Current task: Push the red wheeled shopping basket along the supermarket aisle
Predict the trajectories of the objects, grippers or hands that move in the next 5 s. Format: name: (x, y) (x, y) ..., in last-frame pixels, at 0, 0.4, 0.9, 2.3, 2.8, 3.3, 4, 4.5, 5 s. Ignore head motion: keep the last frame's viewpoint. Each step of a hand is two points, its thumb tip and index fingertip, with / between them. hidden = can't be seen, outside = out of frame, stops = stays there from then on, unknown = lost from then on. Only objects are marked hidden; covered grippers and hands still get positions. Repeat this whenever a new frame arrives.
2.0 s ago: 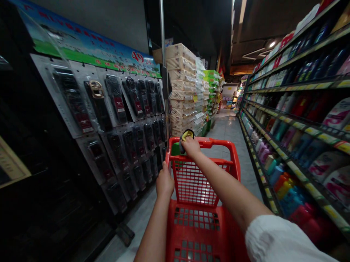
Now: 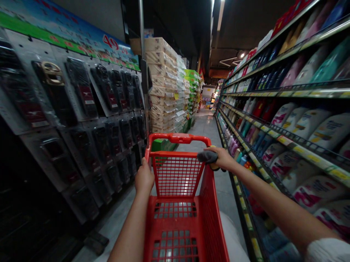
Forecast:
grey and yellow cleaning cloth: (208, 157) (210, 155) (199, 159) (194, 165) (174, 163) (162, 167) (160, 199) (160, 191) (196, 162)
right hand: (210, 161)/(204, 150) (211, 164)/(206, 157) (202, 163)/(195, 154) (189, 168)/(200, 159) (174, 171)/(172, 160) (163, 172)/(162, 160) (157, 206)/(154, 204) (157, 197)/(152, 197) (190, 169)/(189, 158)

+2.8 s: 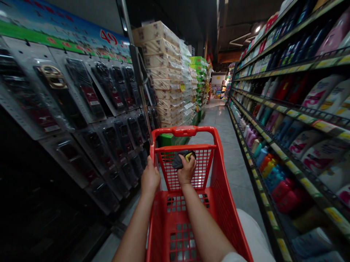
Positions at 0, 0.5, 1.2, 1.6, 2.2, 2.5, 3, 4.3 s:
grey and yellow cleaning cloth: (183, 159) (170, 163) (172, 194) (171, 187) (207, 157) (206, 161) (199, 187) (180, 190)
right hand: (183, 167)/(181, 156) (173, 168)/(170, 156) (169, 202)/(167, 200) (169, 193)/(164, 193) (201, 164)/(200, 153) (203, 171)/(204, 159) (200, 188)/(201, 182) (181, 192)/(175, 189)

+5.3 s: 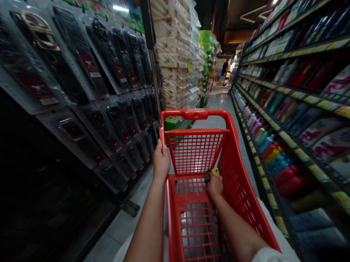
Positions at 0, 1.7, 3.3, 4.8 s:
grey and yellow cleaning cloth: (212, 175) (182, 142) (200, 139) (163, 155)
right hand: (209, 177)/(205, 174) (183, 151)/(172, 143) (199, 146)/(194, 135) (157, 161)/(156, 153)

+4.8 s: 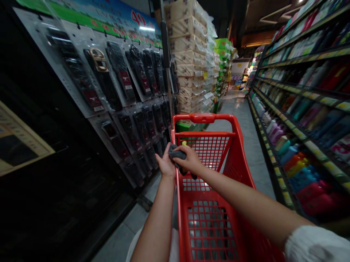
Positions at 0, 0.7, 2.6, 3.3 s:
grey and yellow cleaning cloth: (179, 154) (183, 147) (183, 173) (181, 150)
left hand: (156, 152)/(171, 142) (163, 148)/(174, 140) (168, 148)/(174, 141) (168, 147)/(174, 141)
right hand: (174, 159)/(173, 153) (178, 144)/(180, 139) (180, 172)/(176, 165) (179, 159)/(179, 143)

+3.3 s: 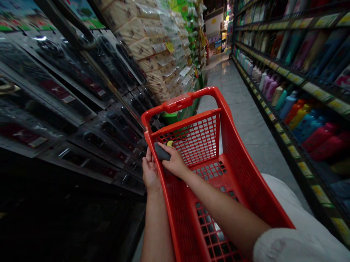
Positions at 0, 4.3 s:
left hand: (144, 157)/(150, 145) (163, 155)/(149, 145)

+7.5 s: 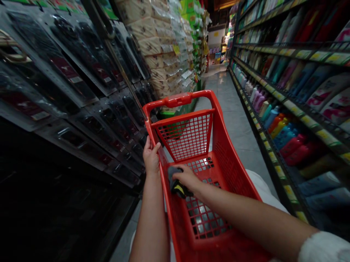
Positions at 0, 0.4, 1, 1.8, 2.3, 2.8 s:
grey and yellow cleaning cloth: (177, 180) (179, 191) (171, 175) (178, 205) (177, 212) outside
right hand: (174, 180)/(172, 169) (174, 189)/(170, 173) (175, 186)/(166, 165) (184, 218)/(167, 208) (189, 231)/(168, 234) outside

